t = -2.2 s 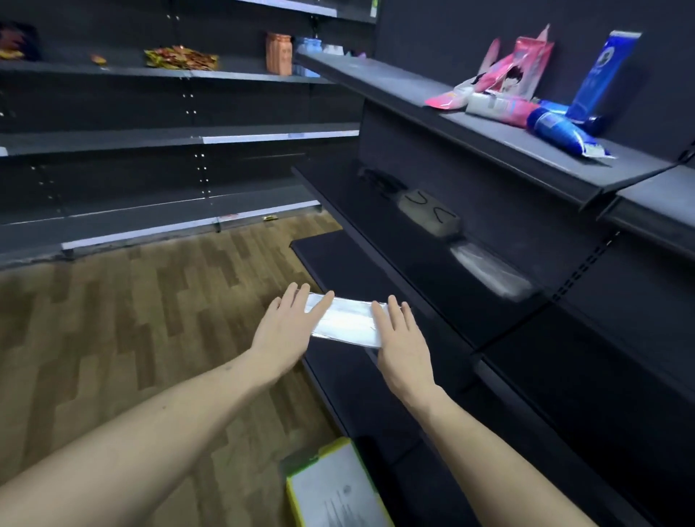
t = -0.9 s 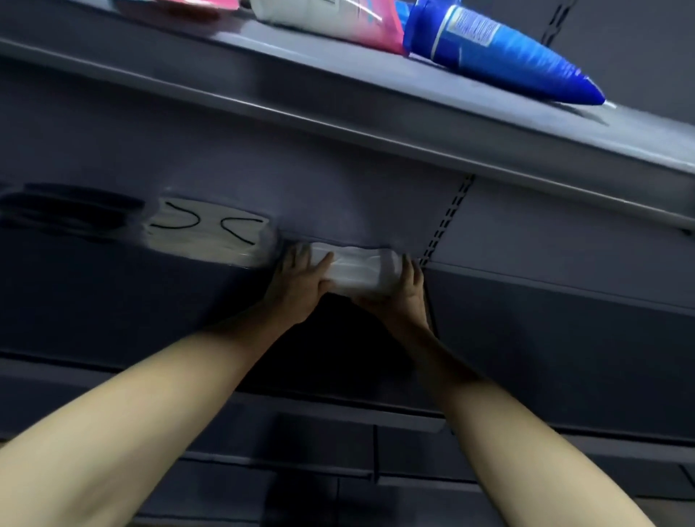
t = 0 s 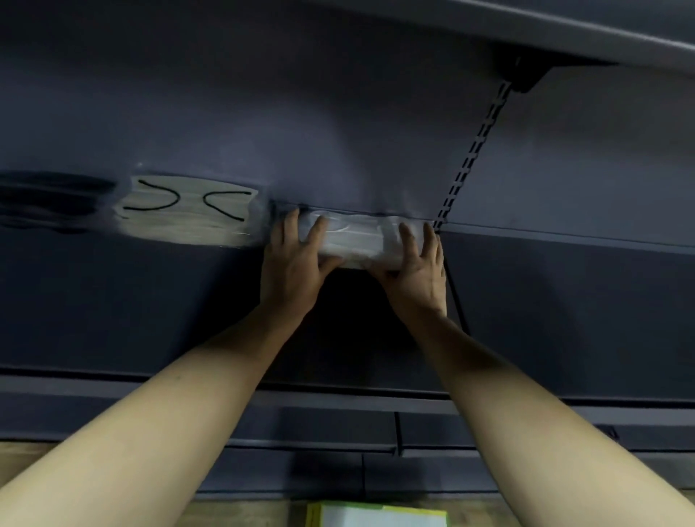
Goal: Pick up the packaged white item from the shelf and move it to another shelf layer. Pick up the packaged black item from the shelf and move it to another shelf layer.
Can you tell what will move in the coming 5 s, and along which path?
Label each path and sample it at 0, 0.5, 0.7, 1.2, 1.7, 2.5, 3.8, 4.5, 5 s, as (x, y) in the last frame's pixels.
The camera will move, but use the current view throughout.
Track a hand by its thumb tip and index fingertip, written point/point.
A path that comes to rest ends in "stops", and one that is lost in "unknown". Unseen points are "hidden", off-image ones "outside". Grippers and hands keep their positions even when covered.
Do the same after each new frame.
left hand: (342, 255)/(320, 219) (329, 258)/(308, 212) (337, 281)/(314, 235) (500, 455)/(466, 390) outside outside outside outside outside
right hand: (365, 259)/(405, 221) (380, 260)/(414, 226) (381, 287)/(409, 244) (560, 436)/(558, 372) outside outside outside outside outside

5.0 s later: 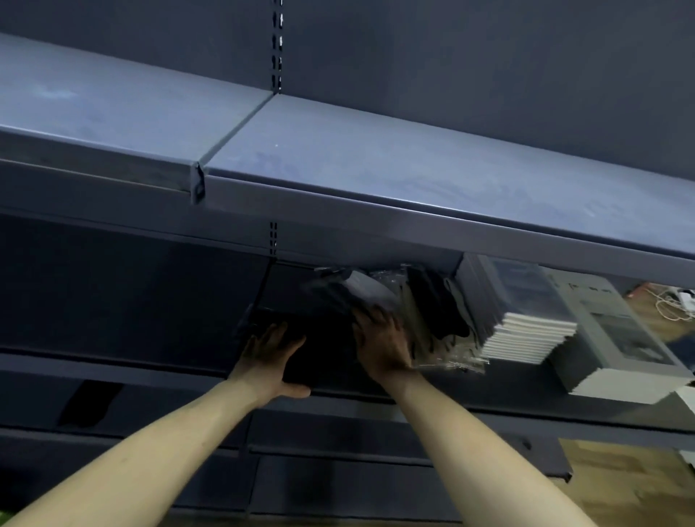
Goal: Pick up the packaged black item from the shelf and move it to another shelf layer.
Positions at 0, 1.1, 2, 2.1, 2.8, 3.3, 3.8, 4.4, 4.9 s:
black packaged mask stack: (315, 339) (305, 342) (298, 343) (296, 343) (295, 337) (290, 343) (296, 345) (283, 341) (284, 341)
left hand: (311, 388)/(305, 328) (310, 386)/(282, 321) (290, 370)/(256, 323) (291, 370)/(254, 322) (290, 369)/(259, 322) (290, 369)/(263, 319) (290, 368)/(264, 320) (291, 362)/(235, 310) (274, 361)/(264, 332)
right hand: (358, 323)/(352, 305) (334, 350)/(329, 337) (342, 332)/(366, 308) (341, 331)/(370, 308) (320, 325)/(346, 295) (315, 311)/(328, 298) (327, 300)/(329, 297) (306, 313)/(313, 309) (300, 364)/(318, 317)

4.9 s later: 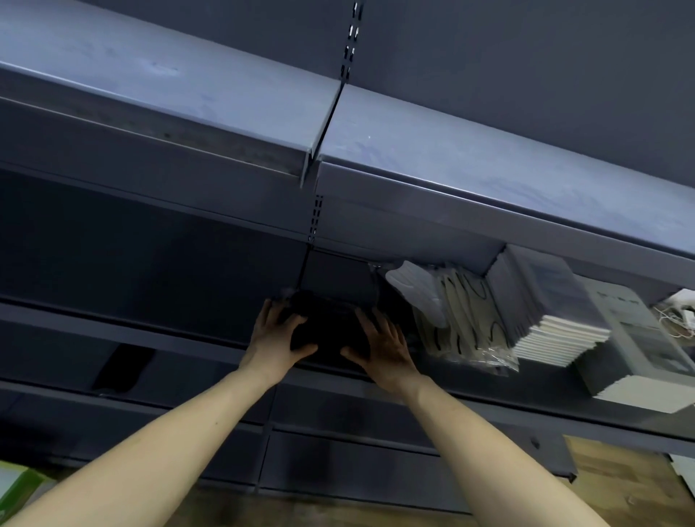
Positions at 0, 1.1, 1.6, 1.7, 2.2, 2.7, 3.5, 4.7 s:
black packaged mask stack: (328, 326) (345, 338) (326, 325) (325, 326) (340, 334) (344, 335) (328, 333) (338, 338)
left hand: (318, 344)/(307, 316) (319, 366)/(314, 308) (313, 355)/(287, 282) (313, 356)/(278, 273) (320, 368)/(313, 299) (312, 355)/(315, 309) (308, 367)/(306, 314) (314, 385)/(328, 304)
right hand: (342, 348)/(359, 306) (392, 324)/(401, 305) (369, 339)/(365, 336) (363, 348)/(362, 339) (393, 324)/(406, 309) (407, 317)/(411, 313) (346, 367)/(354, 301) (338, 368)/(365, 307)

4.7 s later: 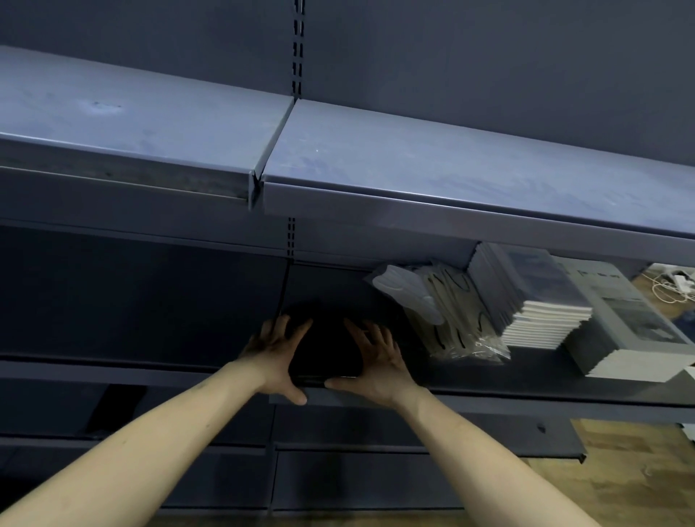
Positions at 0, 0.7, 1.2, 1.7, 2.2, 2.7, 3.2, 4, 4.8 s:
black packaged mask stack: (324, 350) (328, 366) (326, 383) (322, 387) (193, 491) outside hidden hidden hidden
left hand: (304, 400)/(311, 316) (304, 403)/(318, 326) (275, 402)/(318, 343) (267, 390)/(303, 351) outside/(141, 465) outside unknown
right hand: (326, 380)/(348, 315) (326, 407)/(351, 323) (330, 409)/(345, 340) (349, 412)/(342, 361) (266, 500)/(217, 442) outside unknown

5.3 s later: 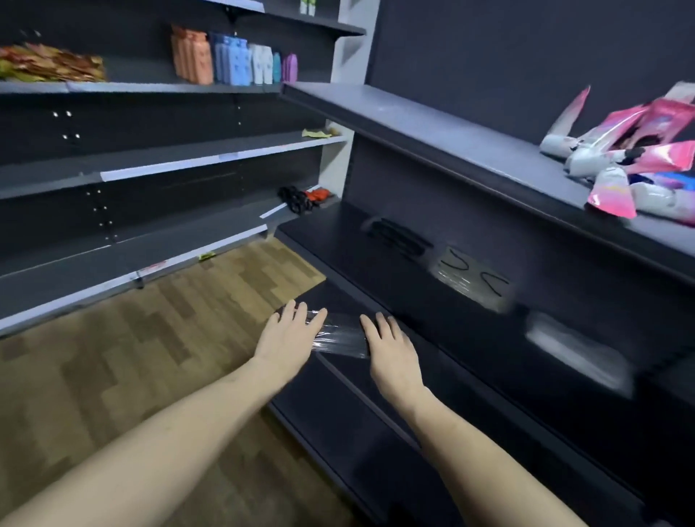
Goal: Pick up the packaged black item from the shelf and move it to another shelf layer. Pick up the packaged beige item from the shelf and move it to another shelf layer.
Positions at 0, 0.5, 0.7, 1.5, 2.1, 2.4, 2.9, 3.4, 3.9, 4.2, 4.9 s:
black packaged mask stack: (342, 335) (370, 283) (376, 268) (407, 242) (403, 239) (404, 237) (404, 237) (404, 237) hidden hidden hidden
left hand: (295, 341)/(320, 301) (332, 274)/(354, 249) (341, 258)/(364, 239) (389, 235)/(399, 218) (391, 238)/(399, 213) (375, 242)/(382, 216) (389, 280)/(402, 263) (507, 450)/(530, 429) outside outside unknown
right hand: (382, 354)/(369, 315) (402, 301)/(396, 267) (405, 284)/(402, 252) (405, 247)/(424, 236) (401, 244)/(417, 225) (386, 256)/(397, 239) (407, 289)/(430, 286) (556, 508)/(614, 518) outside unknown

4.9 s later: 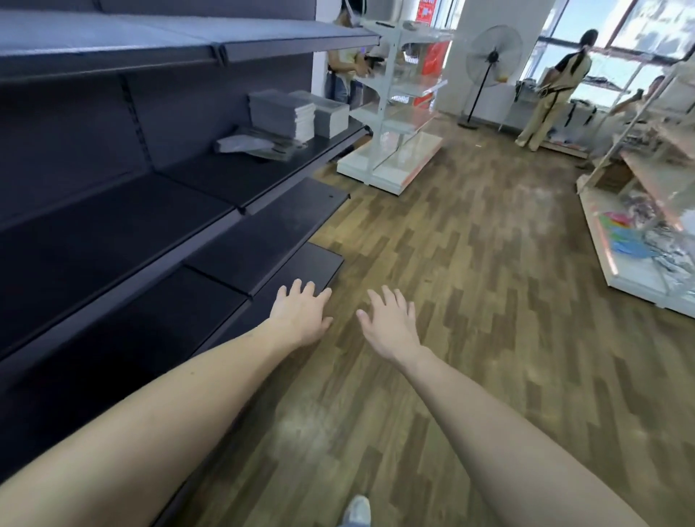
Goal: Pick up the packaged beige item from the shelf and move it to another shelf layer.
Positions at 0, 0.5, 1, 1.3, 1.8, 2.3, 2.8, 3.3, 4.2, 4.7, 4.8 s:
beige packaged mask stack: (271, 147) (271, 147) (271, 147) (271, 147) (258, 143) (247, 160) (249, 169) (262, 174) (258, 190) (225, 204) (226, 199)
single white mask in clear wrapper: (243, 143) (243, 143) (243, 143) (243, 143) (243, 143) (230, 151) (226, 165) (246, 158) (255, 151) stops
left hand: (331, 315)/(326, 285) (344, 226)/(334, 209) (310, 176)/(299, 164) (297, 171)/(281, 161) (288, 161)/(278, 161) (256, 177)/(240, 163) (258, 175)/(236, 166) (261, 177)/(257, 169) (251, 188)/(236, 178) (239, 202)/(226, 206) (251, 190)/(217, 195)
right hand: (362, 308)/(372, 288) (365, 218)/(370, 204) (327, 168)/(327, 157) (301, 154)/(295, 135) (277, 158)/(266, 147) (273, 160)/(264, 141) (277, 165)/(265, 147) (275, 143)/(266, 131) (275, 142)/(264, 133) (263, 194)/(240, 182) (263, 198)/(235, 180)

